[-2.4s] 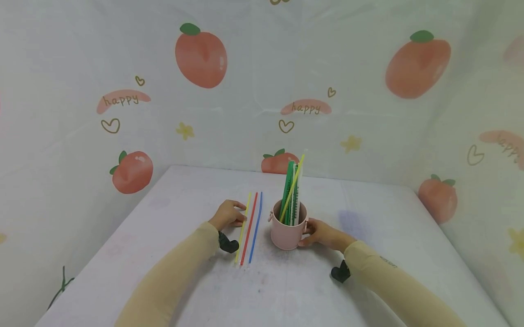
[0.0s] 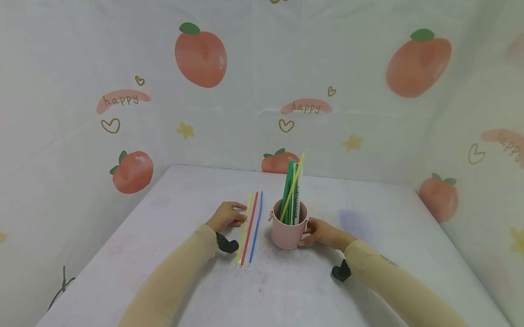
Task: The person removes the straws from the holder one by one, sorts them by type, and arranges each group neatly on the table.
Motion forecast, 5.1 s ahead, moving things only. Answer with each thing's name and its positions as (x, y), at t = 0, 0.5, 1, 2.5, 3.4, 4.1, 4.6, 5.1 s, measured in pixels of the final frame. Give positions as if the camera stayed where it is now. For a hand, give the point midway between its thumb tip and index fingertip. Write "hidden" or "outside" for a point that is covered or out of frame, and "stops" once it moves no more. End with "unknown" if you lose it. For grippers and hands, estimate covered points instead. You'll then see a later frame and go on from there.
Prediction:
yellow straw: (292, 190) (292, 190) (292, 190) (294, 191) (289, 188) (274, 180) (260, 164) (247, 178)
left hand: (244, 214) (246, 201) (268, 181) (292, 192) (288, 190) (272, 173) (254, 148) (241, 161)

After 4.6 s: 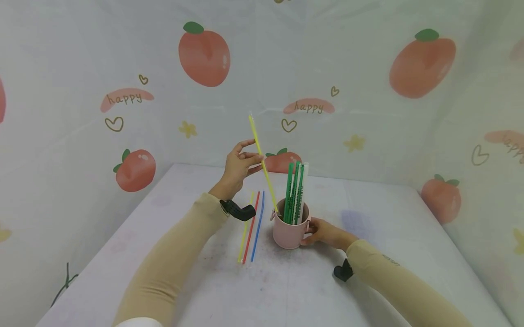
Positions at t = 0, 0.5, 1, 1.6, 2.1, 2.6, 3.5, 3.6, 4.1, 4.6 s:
yellow straw: (263, 163) (249, 178) (240, 205) (242, 220) (241, 223) stops
left hand: (257, 148) (244, 161) (240, 191) (242, 207) stops

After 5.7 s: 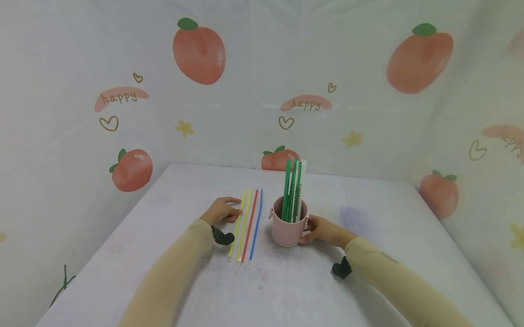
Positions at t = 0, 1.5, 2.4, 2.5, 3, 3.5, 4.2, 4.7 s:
left hand: (238, 207) (238, 207) (246, 183) (250, 178) (269, 177) (282, 185) (285, 189) (285, 191)

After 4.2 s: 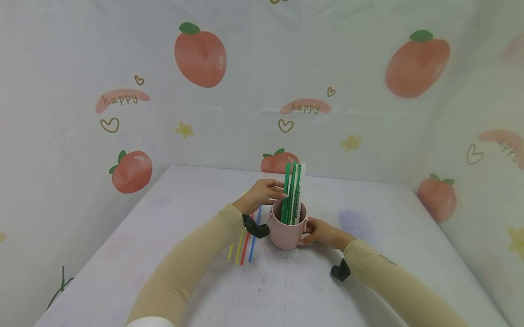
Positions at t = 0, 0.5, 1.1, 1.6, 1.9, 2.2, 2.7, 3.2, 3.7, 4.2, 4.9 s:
green wrapped straw: (286, 193) (286, 193) (281, 186) (265, 167) (255, 166) (245, 171) (236, 178) (233, 193) (231, 204) (231, 215) (232, 221)
left hand: (284, 191) (284, 193) (279, 178) (261, 153) (251, 151) (241, 155) (231, 165) (228, 180) (229, 190) (229, 200) (231, 207)

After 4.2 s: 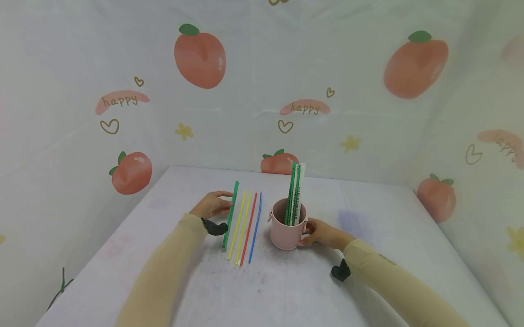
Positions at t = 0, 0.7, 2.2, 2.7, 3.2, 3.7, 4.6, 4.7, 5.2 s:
green wrapped straw: (231, 215) (232, 222) (233, 223) (233, 223) (233, 223) (238, 198) stops
left hand: (229, 200) (230, 208) (232, 211) (231, 210) (231, 211) (231, 209) (257, 175) (261, 174) (275, 180)

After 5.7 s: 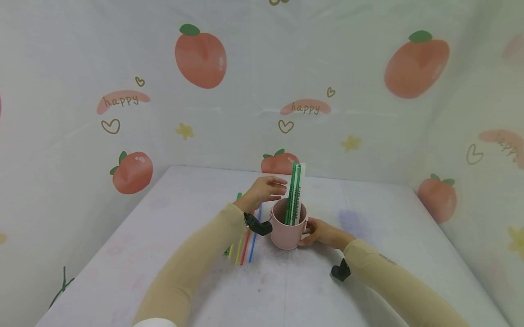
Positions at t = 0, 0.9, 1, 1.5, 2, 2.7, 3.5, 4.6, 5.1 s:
green wrapped straw: (292, 193) (291, 194) (291, 194) (291, 194) (291, 194) (289, 192) (281, 184) (260, 173) (248, 179)
left hand: (284, 188) (289, 192) (289, 192) (289, 193) (288, 192) (286, 189) (278, 174) (254, 159) (241, 164)

